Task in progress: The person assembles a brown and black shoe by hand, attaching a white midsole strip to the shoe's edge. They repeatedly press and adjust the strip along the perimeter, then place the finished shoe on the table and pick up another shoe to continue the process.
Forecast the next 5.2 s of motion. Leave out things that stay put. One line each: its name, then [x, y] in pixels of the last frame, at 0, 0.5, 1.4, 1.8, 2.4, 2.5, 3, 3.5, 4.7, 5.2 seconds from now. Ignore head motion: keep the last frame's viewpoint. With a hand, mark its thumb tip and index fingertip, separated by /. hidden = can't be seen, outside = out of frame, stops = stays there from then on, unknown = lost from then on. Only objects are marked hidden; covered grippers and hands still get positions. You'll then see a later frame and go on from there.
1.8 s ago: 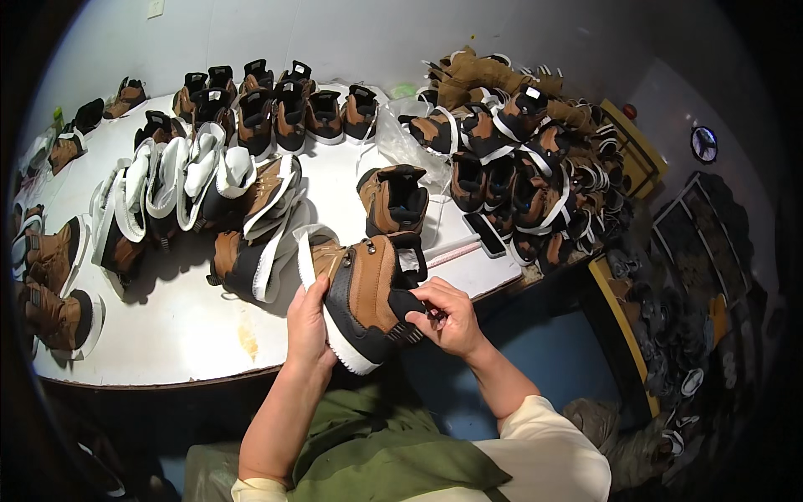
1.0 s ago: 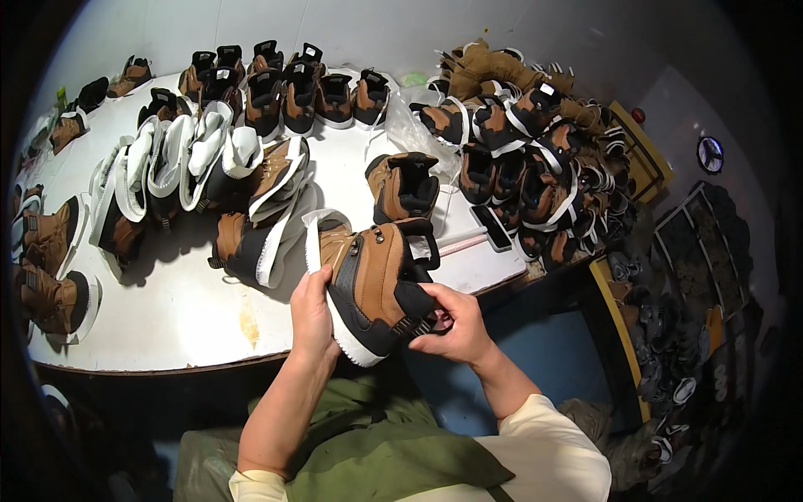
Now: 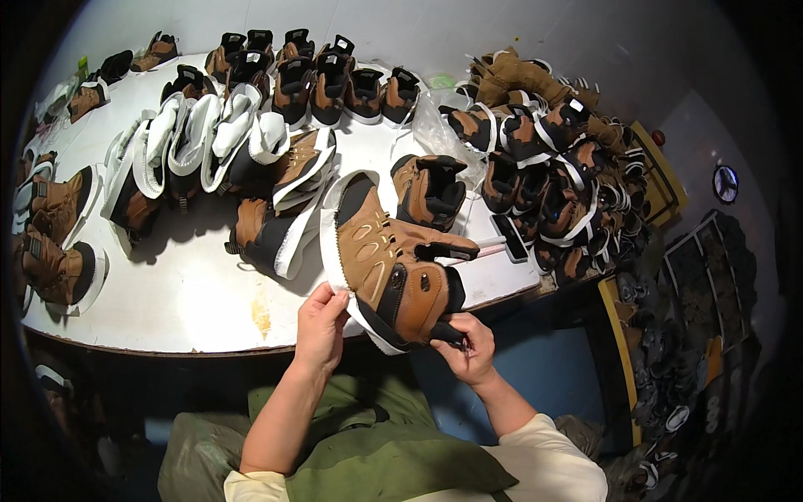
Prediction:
brown and black shoe upper with white edge strip: [390, 269] [386, 276] [391, 271] [391, 288] [380, 291] [379, 291] [374, 293] [388, 290] [358, 320] [355, 316]
pink-handled thread snips: [465, 349] [461, 340] [453, 356] [464, 357] [456, 369] [454, 369] [451, 365] [462, 363] hidden [381, 239]
left hand: [345, 291]/[352, 281] [346, 301]/[349, 280] [374, 344]/[378, 335] [364, 357]/[371, 343] [352, 315]/[342, 291] [350, 315]/[342, 292] [332, 304]/[331, 297] [306, 371]/[309, 348] [300, 254]/[314, 265] [304, 252]/[315, 266]
right hand: [429, 340]/[446, 326] [427, 336]/[443, 323] [424, 338]/[441, 328] [431, 356]/[448, 342] [419, 360]/[437, 347] [418, 361]/[436, 347] [416, 361]/[434, 345] [426, 359]/[442, 346] [431, 397]/[429, 382] [359, 237]/[355, 222]

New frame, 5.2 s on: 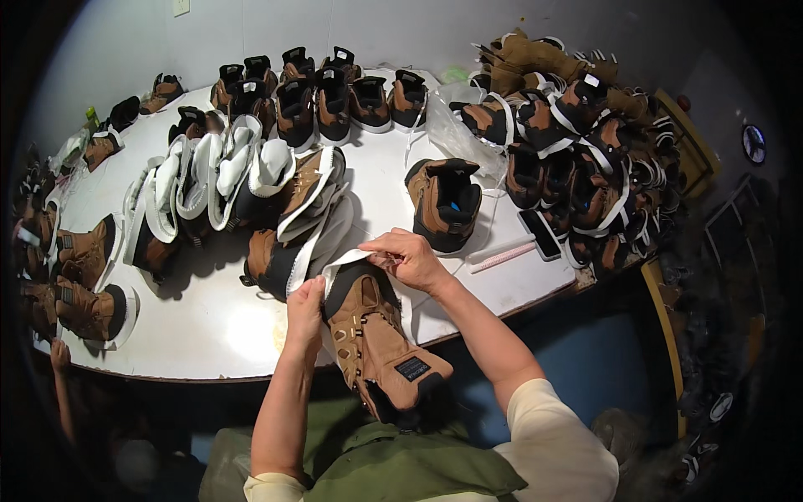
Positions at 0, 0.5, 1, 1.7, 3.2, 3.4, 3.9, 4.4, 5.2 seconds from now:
brown and black shoe upper with white edge strip: [373, 336] [373, 335] [354, 341] [354, 351] [363, 349] [360, 350] [359, 350] [360, 351] [351, 342]
pink-handled thread snips: [391, 257] [406, 245] [420, 313] [427, 324] [400, 308] [397, 308] [396, 306] [398, 304] [406, 300]
left hand: [318, 276]/[331, 289] [321, 275]/[335, 282] [315, 269]/[347, 281] [317, 275]/[339, 280] [363, 305]/[359, 294] [358, 306]/[356, 297] [358, 305]/[356, 301] [373, 318]/[378, 307] [298, 296]/[295, 298]
right hand: [369, 258]/[363, 243] [385, 250]/[391, 263] [400, 322]/[400, 327] [406, 327]/[418, 335] [378, 309]/[376, 320] [376, 311]/[376, 324] [375, 310]/[373, 323] [376, 312]/[368, 315] [381, 303]/[381, 315]

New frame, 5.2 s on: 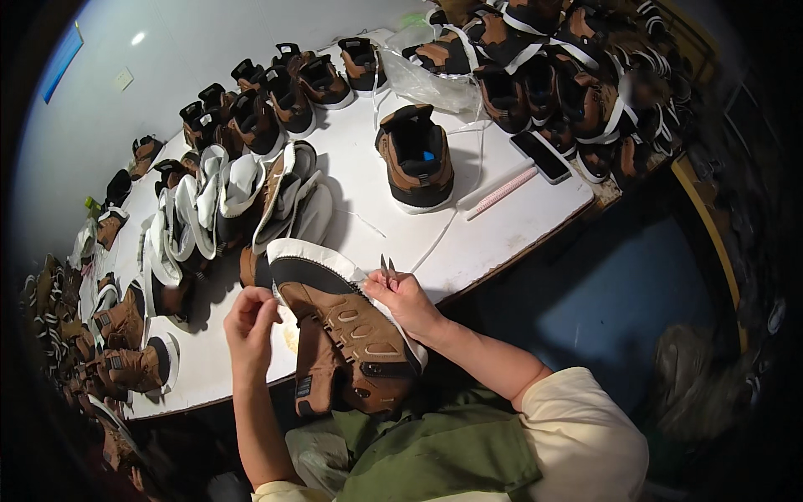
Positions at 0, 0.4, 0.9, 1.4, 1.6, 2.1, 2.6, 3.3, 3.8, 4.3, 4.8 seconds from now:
brown and black shoe upper with white edge strip: [343, 329] [353, 335] stops
pink-handled thread snips: [389, 272] [386, 278] [383, 285] [371, 287] [368, 288] hidden hidden hidden hidden hidden [361, 289]
left hand: [275, 301]/[274, 303] [355, 298]/[347, 286] [346, 291]/[341, 287] [343, 288]/[338, 289] [344, 290]/[340, 291] [348, 288]/[341, 288] stops
right hand: [363, 283]/[367, 295] [367, 291]/[369, 299] [364, 289]/[357, 288] [377, 302]/[373, 277] [375, 305]/[373, 283] [374, 293]/[375, 289] [372, 291]/[373, 290] [371, 291]/[373, 291] [371, 292]/[375, 292] [368, 288]/[369, 290] [368, 294]/[365, 283]

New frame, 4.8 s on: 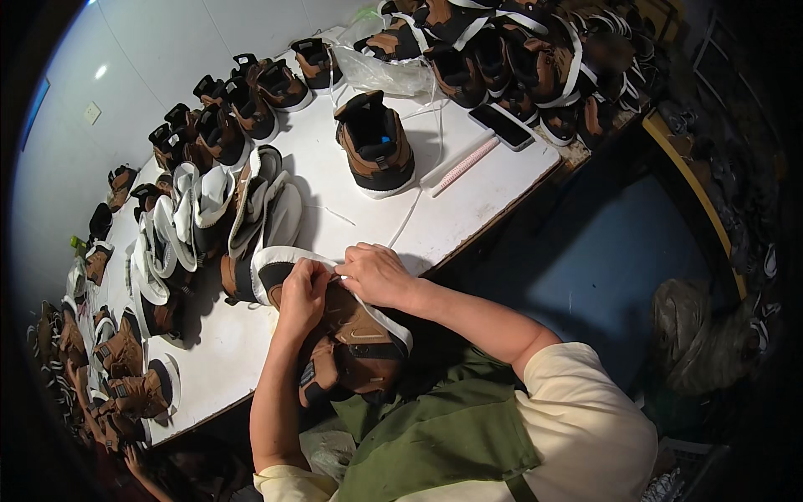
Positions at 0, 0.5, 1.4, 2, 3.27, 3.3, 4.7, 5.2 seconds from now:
brown and black shoe upper with white edge strip: [341, 326] [341, 326] [335, 321] [331, 324] [309, 247] [311, 250] [282, 268] [280, 271]
pink-handled thread snips: [339, 277] hidden hidden [372, 276] hidden hidden [370, 254] [354, 247]
left hand: [325, 274]/[320, 274] [325, 275]/[319, 275] [253, 317]/[256, 318] [323, 403]/[286, 373] [306, 310]/[287, 289] [307, 305]/[288, 282] [297, 327]/[297, 310] [328, 340]/[333, 321]
right hand: [346, 281]/[341, 271] [348, 280]/[344, 274] [364, 286]/[372, 284] [364, 292]/[364, 296] [386, 280]/[383, 280] [387, 280]/[383, 281] [355, 268]/[354, 270] [341, 266]/[345, 269]

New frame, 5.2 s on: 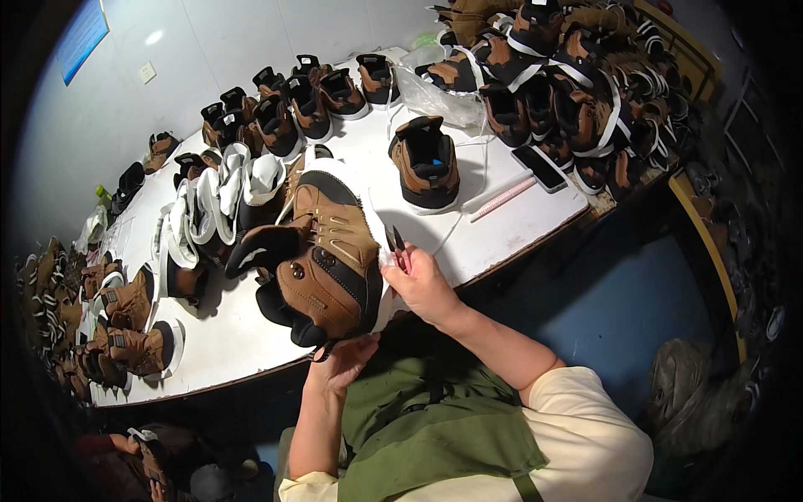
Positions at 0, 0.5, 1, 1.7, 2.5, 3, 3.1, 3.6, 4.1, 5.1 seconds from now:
brown and black shoe upper with white edge strip: [322, 260] [327, 260] [329, 255] [306, 272] [290, 266] [282, 298] [277, 295] [287, 307] [285, 317] [334, 282]
pink-handled thread snips: [399, 250] [400, 268] [407, 270] [393, 265] [380, 258] [354, 277] [345, 282] [374, 296] hidden hidden
left hand: [352, 334]/[359, 318] [353, 321]/[351, 301] [351, 317]/[354, 302] [341, 329]/[339, 309] [351, 334]/[324, 296] [360, 340]/[345, 303] [358, 340]/[343, 306] [252, 392]/[256, 360] [243, 403]/[256, 368] [260, 335]/[285, 305]
right hand: [384, 265]/[386, 268] [397, 272]/[403, 268] [406, 280]/[405, 277] [376, 280]/[375, 282] [374, 287]/[360, 267] [332, 287]/[331, 295] [326, 295]/[327, 300] [333, 312]/[340, 311] [316, 415]/[313, 415] [411, 221]/[401, 218]

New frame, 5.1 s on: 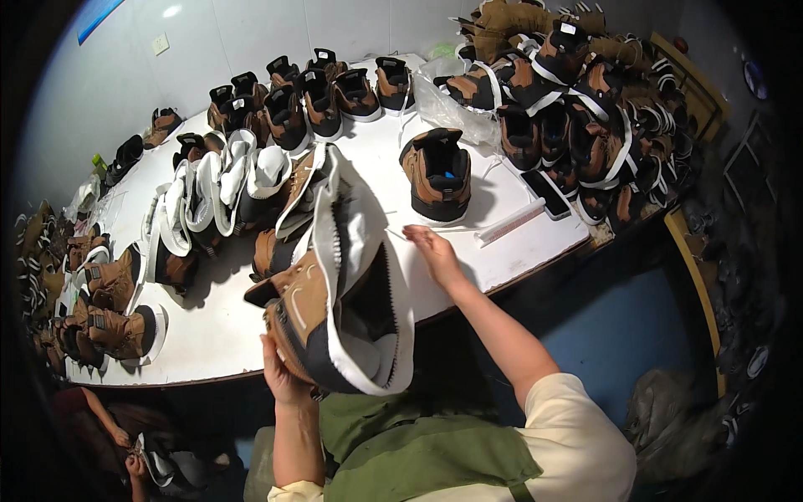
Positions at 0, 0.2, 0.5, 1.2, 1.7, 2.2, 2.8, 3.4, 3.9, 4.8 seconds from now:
brown and black shoe upper with white edge strip: [336, 291] [363, 292] [391, 282] [387, 282] [393, 287] [389, 283] [403, 295] [389, 295] [410, 292] [425, 272]
pink-handled thread snips: hidden [488, 263] [467, 322] [452, 301] [468, 277] [458, 333] [499, 237] [486, 246] [497, 305] [508, 301]
left hand: [253, 339]/[282, 311] [297, 312]/[325, 291] [328, 302]/[356, 284] [333, 315]/[355, 297] [339, 313]/[362, 297] [332, 309]/[359, 297] [318, 336]/[341, 277] [320, 271]/[337, 301] [347, 252]/[366, 280] [355, 234]/[386, 259]
right hand: [415, 234]/[405, 230] [471, 260]/[451, 263] [435, 329]/[442, 330] [433, 306]/[432, 292] [443, 277]/[442, 291] [422, 333]/[433, 336] [471, 233]/[443, 247] [464, 238]/[453, 262] [462, 290]/[471, 311] [474, 280]/[478, 296]

